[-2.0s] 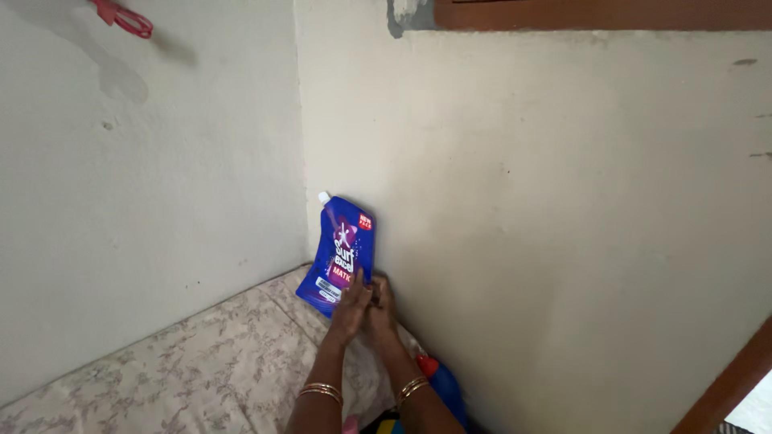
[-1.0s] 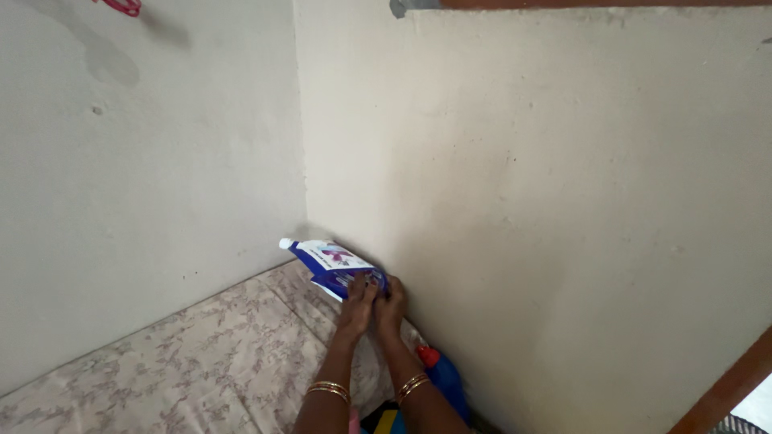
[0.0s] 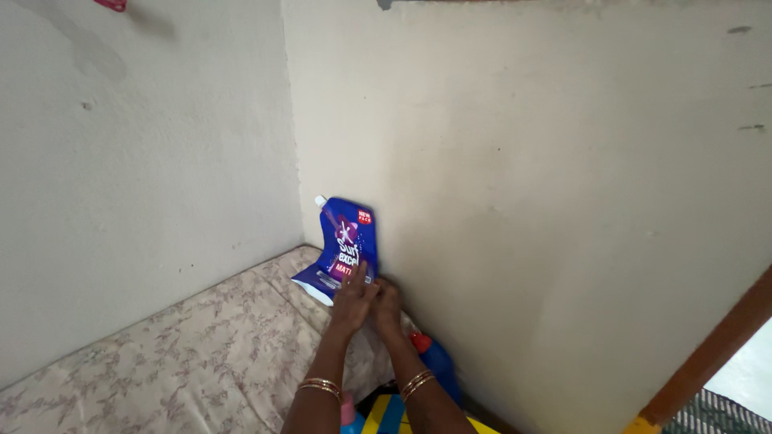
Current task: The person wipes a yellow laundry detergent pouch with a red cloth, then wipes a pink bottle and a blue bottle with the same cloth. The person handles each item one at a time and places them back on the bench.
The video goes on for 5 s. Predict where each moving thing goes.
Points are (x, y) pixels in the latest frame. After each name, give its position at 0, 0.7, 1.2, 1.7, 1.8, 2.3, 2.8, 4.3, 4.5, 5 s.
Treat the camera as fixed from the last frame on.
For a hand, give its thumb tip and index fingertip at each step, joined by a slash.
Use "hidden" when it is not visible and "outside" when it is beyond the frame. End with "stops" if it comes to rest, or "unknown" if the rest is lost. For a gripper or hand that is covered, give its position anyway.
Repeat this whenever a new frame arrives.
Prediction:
yellow Fab detergent pouch: (391, 416) (391, 416) outside outside outside outside outside outside outside outside
left hand: (378, 283)/(364, 260) (371, 331)/(362, 306) outside outside outside outside outside outside outside outside
right hand: (368, 287)/(367, 285) (385, 324)/(387, 314) (423, 424)/(420, 404) outside outside outside outside outside outside outside

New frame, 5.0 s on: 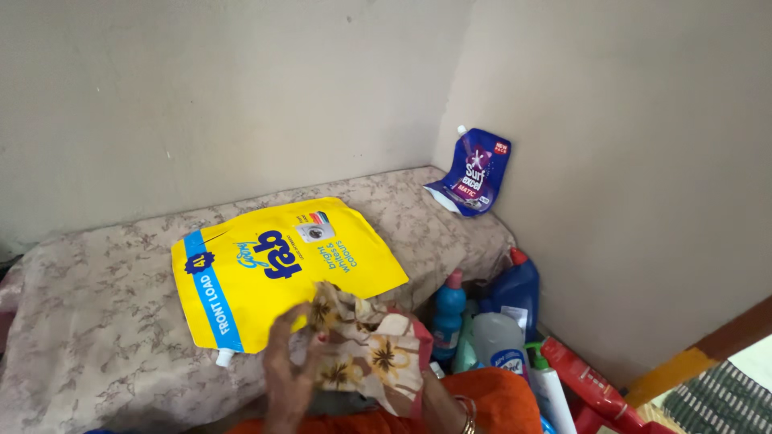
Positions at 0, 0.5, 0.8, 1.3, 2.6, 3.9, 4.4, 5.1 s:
yellow Fab detergent pouch: (287, 268) (287, 268) (287, 268) (287, 268) (287, 268) (240, 266) (233, 270) (235, 274)
red and floral cloth: (368, 350) (368, 370) (368, 387) (366, 372) (347, 349) (277, 281) (303, 231) (308, 335)
left hand: (317, 339)/(306, 307) (357, 364)/(339, 326) (355, 385)/(358, 329) (343, 363)/(330, 335) (361, 338)/(343, 322) (173, 315)/(136, 277) (295, 337)/(284, 321) (281, 341)/(288, 329)
right hand: (371, 324)/(371, 321) (386, 334)/(382, 322) (392, 379)/(392, 316) (382, 356)/(371, 352) (356, 343)/(357, 319) (309, 293)/(279, 274) (327, 247)/(303, 230) (337, 345)/(309, 339)

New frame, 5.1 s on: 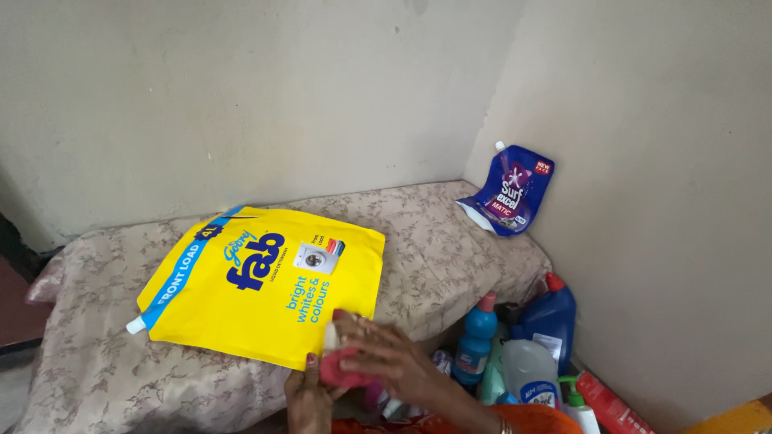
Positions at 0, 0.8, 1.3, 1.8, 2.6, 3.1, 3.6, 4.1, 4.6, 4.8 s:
yellow Fab detergent pouch: (270, 286) (277, 293) (272, 299) (275, 296) (277, 300) (286, 308) (276, 304) (282, 300) (285, 294) (277, 298)
red and floral cloth: (343, 358) (319, 371) (366, 272) (343, 310) (259, 321) (305, 337) (251, 320) (315, 292) (253, 334) (258, 303)
left hand: (311, 358)/(318, 345) (289, 381)/(307, 358) (278, 379)/(284, 355) (289, 387)/(290, 363) (303, 403)/(291, 357) (264, 416)/(280, 361) (237, 376)/(203, 338) (235, 375)/(201, 344) (240, 367)/(215, 335) (236, 363)/(214, 332)
right hand: (370, 370)/(343, 364) (364, 399)/(319, 379) (399, 294)/(368, 274) (371, 338)/(346, 309) (287, 337)/(262, 321) (338, 357)/(311, 339) (276, 339)/(254, 322) (339, 311)/(322, 296) (282, 355)/(257, 336) (279, 318)/(262, 304)

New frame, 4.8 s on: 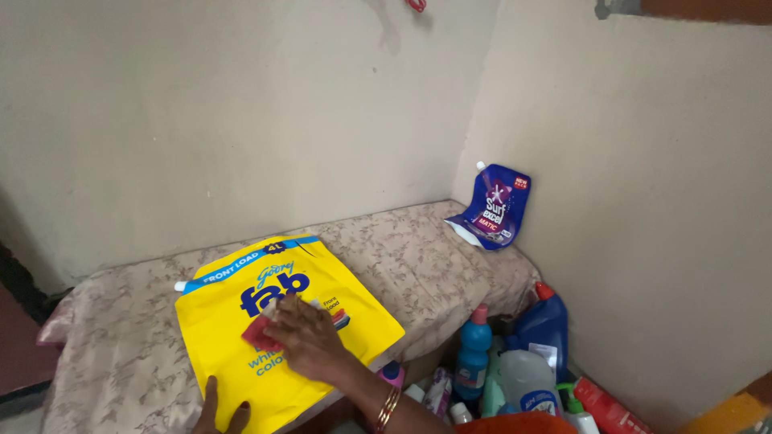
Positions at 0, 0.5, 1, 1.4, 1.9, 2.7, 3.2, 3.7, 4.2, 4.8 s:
red and floral cloth: (264, 329) (338, 306) (344, 334) (304, 315) (331, 287) (277, 280) (292, 301) (231, 317) (248, 304) (217, 348)
left hand: (244, 393)/(223, 364) (243, 391)/(224, 363) (265, 392)/(227, 370) (328, 385)/(325, 358) (334, 383)/(325, 353) (326, 377)/(330, 353) (335, 387)/(316, 347) (323, 376)/(310, 340) stops
right hand: (284, 343)/(268, 330) (353, 315)/(337, 304) (369, 353)/(349, 335) (327, 332)/(307, 315) (347, 304)/(335, 283) (296, 290)/(279, 281) (308, 312)/(294, 299) (264, 322)/(235, 319) (274, 311)/(251, 302) (252, 355)/(218, 351)

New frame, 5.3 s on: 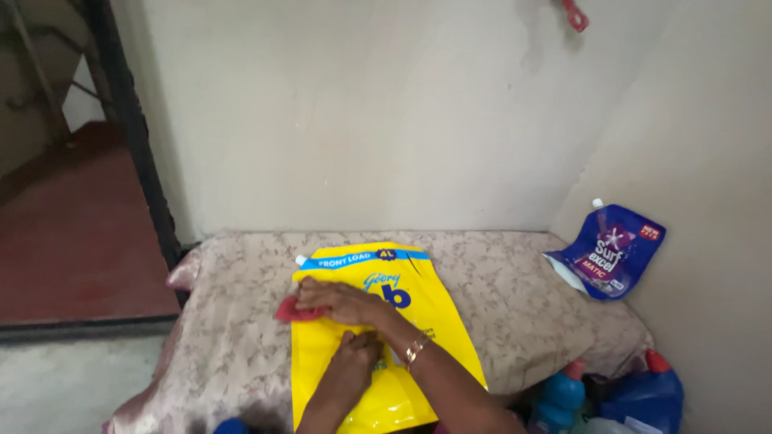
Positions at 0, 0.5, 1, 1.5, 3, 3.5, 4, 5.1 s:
red and floral cloth: (296, 306) (336, 294) (319, 283) (323, 264) (396, 267) (417, 310) (422, 281) (404, 289)
left hand: (368, 362)/(378, 352) (383, 367)/(357, 332) (385, 353)/(360, 318) (383, 355)/(358, 322) (382, 355)/(357, 322) (399, 349)/(388, 315) (414, 358)/(402, 322) (414, 357)/(403, 323)
right hand: (319, 312)/(299, 308) (348, 302)/(335, 294) (337, 286)/(320, 279) (339, 271)/(326, 260) (414, 275)/(398, 261) (437, 330)/(423, 308) (436, 297)/(427, 277) (431, 305)/(408, 287)

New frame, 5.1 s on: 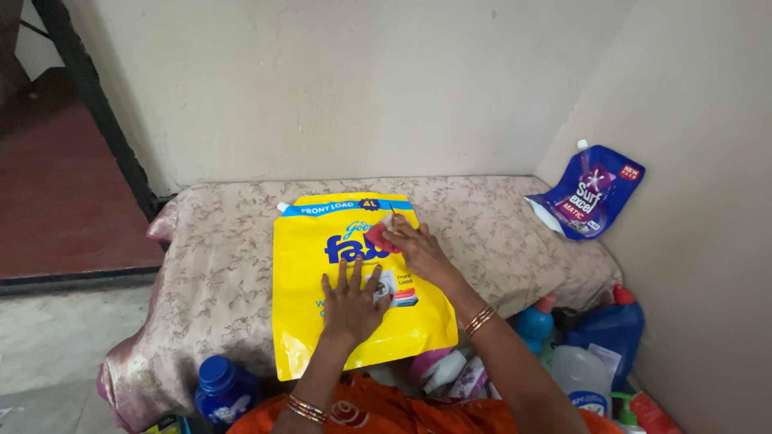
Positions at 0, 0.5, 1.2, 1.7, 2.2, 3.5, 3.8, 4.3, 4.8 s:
yellow Fab detergent pouch: (361, 280) (361, 276) (359, 279) (362, 281) (362, 282) (394, 230) (440, 184) (402, 205) (398, 236)
red and floral cloth: (381, 234) (384, 199) (341, 224) (397, 263) (467, 374) (441, 296) (477, 258) (393, 273) (431, 284)
left hand: (387, 298)/(378, 266) (390, 297)/(379, 266) (389, 297)/(380, 265) (391, 298)/(379, 267) (391, 299)/(378, 267) (413, 244)/(397, 203) (428, 206)/(414, 170) (375, 247)/(384, 239) (336, 298)/(318, 275)
right hand: (408, 249)/(385, 231) (395, 212)/(387, 196) (365, 233)/(342, 225) (420, 281)/(400, 264) (479, 371)/(469, 367) (428, 288)/(437, 256) (465, 255)/(469, 207) (407, 286)/(387, 243) (438, 297)/(429, 279)

